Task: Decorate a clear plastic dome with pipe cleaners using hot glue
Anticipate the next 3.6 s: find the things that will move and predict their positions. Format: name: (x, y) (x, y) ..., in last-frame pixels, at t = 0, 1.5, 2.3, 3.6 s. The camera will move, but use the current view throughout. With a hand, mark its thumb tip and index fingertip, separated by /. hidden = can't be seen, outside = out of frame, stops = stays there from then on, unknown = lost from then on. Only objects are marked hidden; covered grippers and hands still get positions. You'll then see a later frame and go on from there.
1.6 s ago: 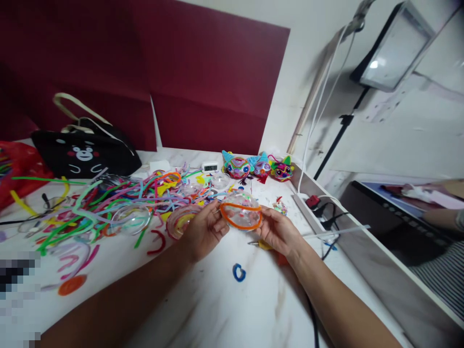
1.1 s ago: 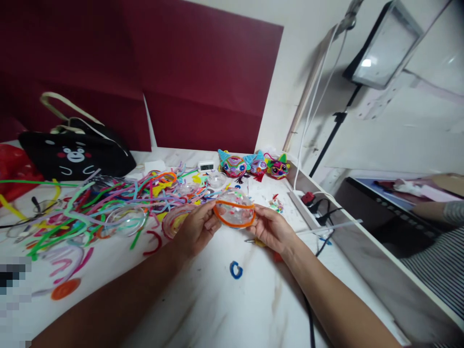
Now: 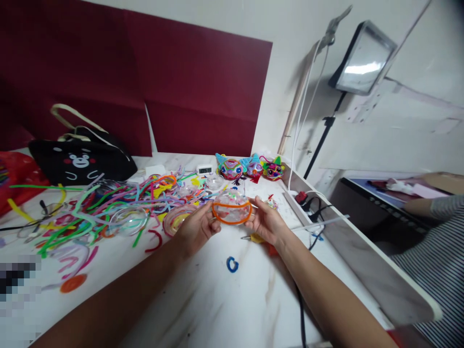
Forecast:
clear plastic dome with orange pipe cleaner trim: (232, 209) (233, 223) stops
yellow hot glue gun: (259, 240) (259, 240) (272, 246) (285, 239)
left hand: (212, 204)/(218, 204) (226, 226)/(223, 212) (208, 232)/(217, 227) (212, 240)/(221, 237)
right hand: (252, 197)/(245, 201) (257, 209)/(253, 208) (271, 237)/(265, 242) (294, 258)/(294, 247)

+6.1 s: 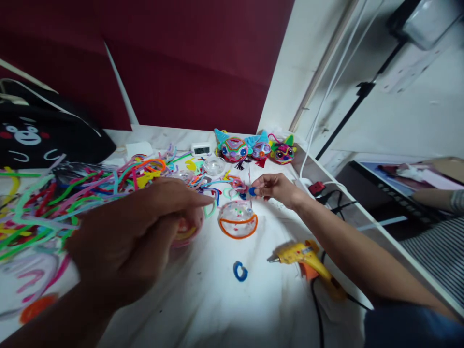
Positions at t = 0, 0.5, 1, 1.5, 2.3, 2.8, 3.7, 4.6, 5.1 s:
small tight blue pipe cleaner coil: (252, 191) (243, 208) (241, 209) (243, 208) (243, 209) (242, 209) (240, 211) (242, 201) (239, 221)
left hand: (188, 197)/(212, 198) (209, 203)/(226, 203) (214, 206)/(227, 207) (226, 220)/(241, 208) (229, 227)/(250, 215) (228, 227)/(248, 213) (220, 206)/(231, 193) (224, 208)/(231, 201) (235, 220)/(233, 228)
right hand: (251, 191)/(253, 189) (243, 209)/(244, 206) (243, 207)/(242, 208) (275, 204)/(273, 208) (292, 210)/(287, 211) (285, 214)/(280, 216) (249, 211)/(241, 205) (245, 199)/(244, 206) (243, 213)/(244, 218)

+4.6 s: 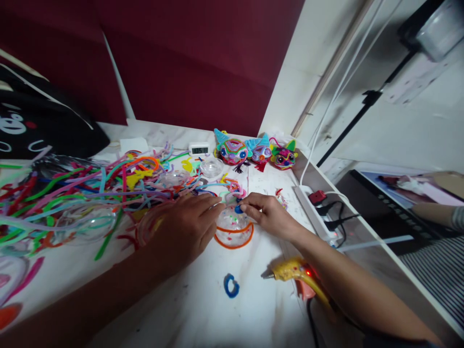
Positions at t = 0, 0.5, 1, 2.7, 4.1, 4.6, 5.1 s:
yellow hot glue gun: (299, 271) (299, 271) (304, 269) (288, 218) (279, 232) stops
small tight blue pipe cleaner coil: (239, 209) (233, 233) (219, 212) hidden hidden hidden hidden
left hand: (217, 217)/(226, 208) (228, 232)/(226, 240) (216, 212)/(212, 216) unknown
right hand: (242, 207)/(240, 214) (237, 226)/(239, 229) (314, 290)/(312, 277) (281, 234)/(283, 226) (274, 245)/(275, 235) stops

